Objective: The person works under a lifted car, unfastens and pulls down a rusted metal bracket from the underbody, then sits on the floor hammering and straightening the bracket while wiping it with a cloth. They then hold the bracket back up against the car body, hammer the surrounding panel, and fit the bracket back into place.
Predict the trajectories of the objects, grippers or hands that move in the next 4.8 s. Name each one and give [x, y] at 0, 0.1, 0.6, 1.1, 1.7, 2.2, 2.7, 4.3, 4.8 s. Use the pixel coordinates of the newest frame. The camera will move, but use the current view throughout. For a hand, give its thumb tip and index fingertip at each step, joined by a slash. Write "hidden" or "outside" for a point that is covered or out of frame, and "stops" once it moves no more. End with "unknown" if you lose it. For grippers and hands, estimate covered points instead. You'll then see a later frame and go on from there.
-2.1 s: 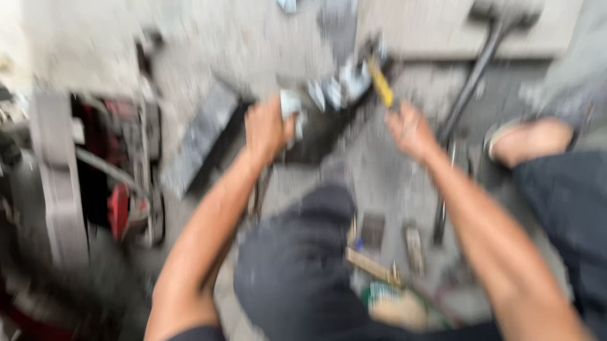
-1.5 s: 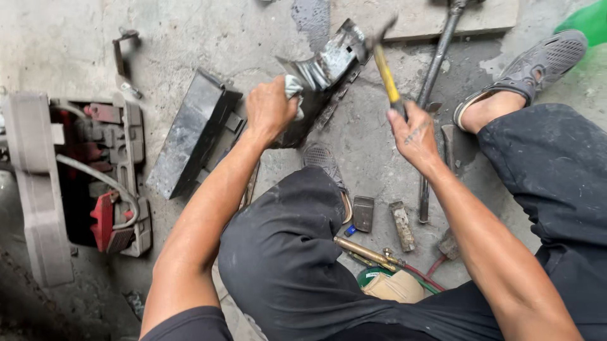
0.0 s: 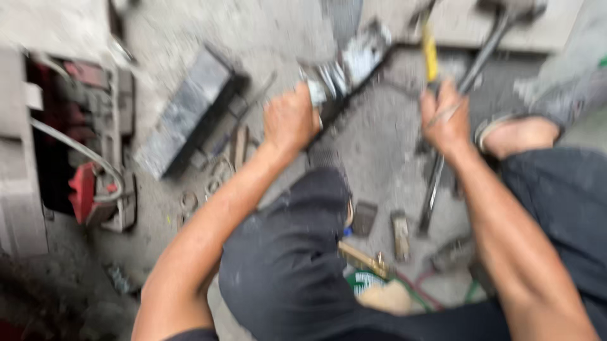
curved rusty metal bracket: [337, 83] [340, 82] [340, 84] [343, 84] [338, 84] [330, 88] [322, 92] [338, 86] [340, 84]
yellow-handled hammer: [431, 55] [461, 26] [505, 33] [584, 46] [389, 95] [357, 89] [351, 88] outside [467, 40]
pale grey-white cloth: [315, 97] [316, 94] [318, 96] [313, 98] [310, 99] [306, 102] [300, 106] [316, 90] [315, 96]
left hand: [311, 107]/[301, 100] [315, 109]/[303, 102] [317, 111]/[304, 103] [312, 111]/[300, 104] [306, 110]/[292, 104] [305, 110]/[291, 105] [300, 112]/[285, 107] [316, 97]/[301, 88] [313, 104]/[302, 97]
right hand: [418, 86]/[432, 84] [443, 74]/[453, 71] [449, 77]/[459, 70] [495, 83]/[498, 88] [372, 117]/[381, 122] [358, 115]/[364, 117] [356, 119]/[362, 117] [556, 57]/[588, 38] [424, 78]/[433, 73]

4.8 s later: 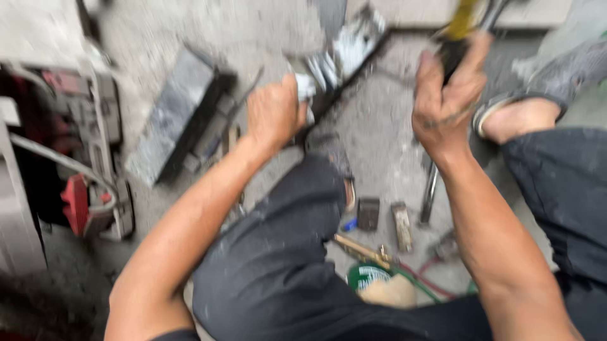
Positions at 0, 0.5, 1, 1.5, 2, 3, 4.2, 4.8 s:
curved rusty metal bracket: [330, 76] [325, 76] [308, 86] [301, 78] [298, 79] [296, 78] [328, 68] [326, 70]
yellow-handled hammer: [462, 21] [431, 38] [404, 122] [399, 121] [394, 125] [396, 124] [403, 105] [388, 115]
pale grey-white cloth: [304, 90] [298, 93] [265, 83] [241, 67] [236, 66] [233, 60] [304, 92] [299, 86]
left hand: [303, 99]/[291, 92] [300, 100]/[284, 95] [273, 80]/[255, 74] [250, 57]/[235, 50] [245, 55]/[234, 50] [241, 42]/[229, 39] [300, 98]/[289, 90] [298, 91]/[285, 85]
right hand: [418, 65]/[427, 59] [401, 79]/[410, 84] [393, 149]/[403, 148] [396, 155]/[404, 151] [391, 157]/[400, 151] [395, 156]/[405, 150] [390, 129]/[398, 135] [382, 139]/[393, 131]

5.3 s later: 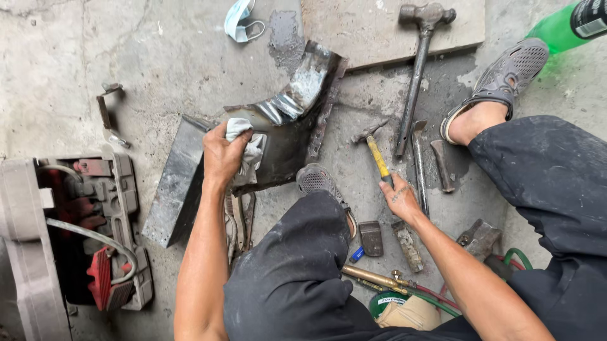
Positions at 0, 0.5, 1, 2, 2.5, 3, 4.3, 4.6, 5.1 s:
curved rusty metal bracket: [287, 123] [290, 127] [284, 133] [319, 135] [317, 135] [320, 136] [331, 144] [327, 139] [324, 137]
yellow-handled hammer: [377, 157] [380, 158] [389, 147] [403, 89] [359, 30] [353, 30] outside outside [359, 46]
pale grey-white cloth: [246, 142] [239, 140] [241, 153] [269, 151] [269, 149] [270, 147] [279, 154] [275, 154] [272, 153]
left hand: [249, 132]/[247, 124] [237, 112]/[232, 115] [229, 125]/[227, 128] [260, 122]/[265, 130] [261, 122]/[261, 134] [263, 122]/[262, 132] [271, 128]/[272, 137] [265, 129]/[269, 137] [262, 128]/[264, 135]
right hand: [378, 177]/[384, 174] [377, 184]/[385, 174] [386, 172]/[389, 168] [405, 127]/[413, 111] [379, 65]/[375, 34] [386, 45]/[378, 13] [431, 31]/outside [419, 39]/[436, 1] [395, 62]/[400, 32]

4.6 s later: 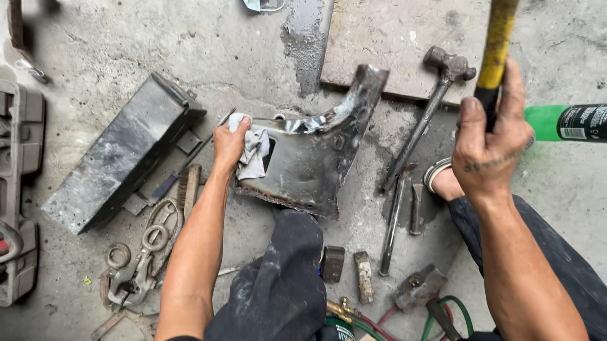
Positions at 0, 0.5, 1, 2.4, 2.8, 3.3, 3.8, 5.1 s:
curved rusty metal bracket: [313, 148] [309, 144] [309, 146] [326, 108] [315, 124] [313, 131] [322, 130] [310, 121]
yellow-handled hammer: [496, 47] [388, 70] [392, 79] [378, 161] [376, 164] [373, 167] [369, 169] [368, 163]
pale grey-white cloth: [251, 147] [247, 144] [251, 147] [296, 131] [276, 153] [282, 165] [322, 183] [322, 174]
left hand: [249, 117]/[249, 125] [244, 113]/[242, 121] [245, 115]/[243, 125] [290, 130]/[288, 119] [272, 150]/[270, 141] [279, 168]/[278, 160] [314, 194]/[314, 185] [311, 187]/[313, 179]
right hand: [475, 97]/[509, 68] [418, 100]/[433, 73] [421, 109]/[439, 78] [374, 190]/[387, 170] [370, 193]/[384, 175] [362, 198]/[373, 182] [361, 196]/[366, 181] [362, 190]/[367, 174]

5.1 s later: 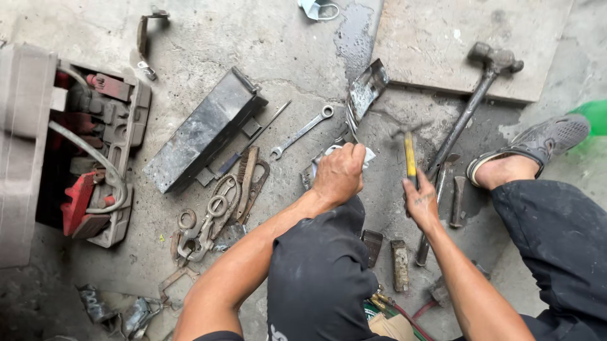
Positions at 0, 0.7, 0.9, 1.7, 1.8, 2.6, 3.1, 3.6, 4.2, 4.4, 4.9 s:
curved rusty metal bracket: [357, 108] [346, 115] [348, 114] [356, 120] [354, 115] [373, 138] outside hidden outside outside outside
yellow-handled hammer: [410, 156] [408, 185] [413, 186] [410, 163] [407, 157] [394, 157] [384, 157] [384, 157] [384, 157] [384, 157] hidden
pale grey-white cloth: [365, 156] [331, 152] [328, 137] [322, 135] [315, 142] [310, 246] outside outside outside stops
left hand: [354, 168]/[356, 159] [327, 167]/[327, 146] [328, 153]/[327, 135] [317, 152]/[315, 139] [309, 157]/[307, 146] [280, 193]/[269, 190] outside outside outside outside outside
right hand: [403, 179]/[409, 167] [400, 215]/[408, 200] [410, 201]/[410, 202] [422, 185]/[424, 165] [421, 182]/[427, 159] [390, 298]/[368, 216] outside unknown

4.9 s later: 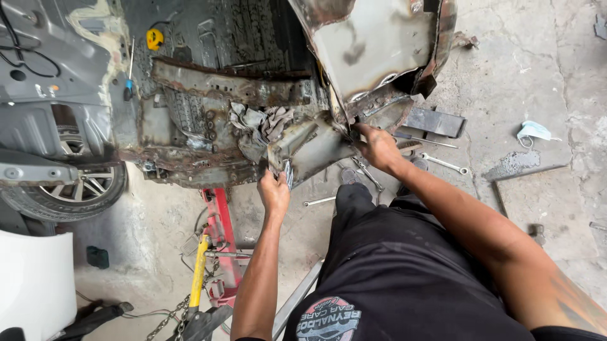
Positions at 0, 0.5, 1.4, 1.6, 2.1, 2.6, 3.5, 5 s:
curved rusty metal bracket: [311, 147] [322, 108] [338, 108] [343, 113] [345, 111] [350, 119] [364, 139] [351, 132]
left hand: [283, 173]/[278, 168] [322, 119]/[323, 115] [345, 111]/[337, 110] [350, 113]/[344, 112] [348, 117]/[341, 109] [353, 117]/[340, 112] [330, 154]/[328, 153] [316, 149]/[316, 149]
right hand: [359, 145]/[357, 127] [403, 132]/[402, 118] [397, 124]/[399, 105] [401, 124]/[402, 107] [424, 133]/[423, 120] [404, 107]/[402, 93] [433, 81]/[424, 85] [403, 99]/[398, 98]

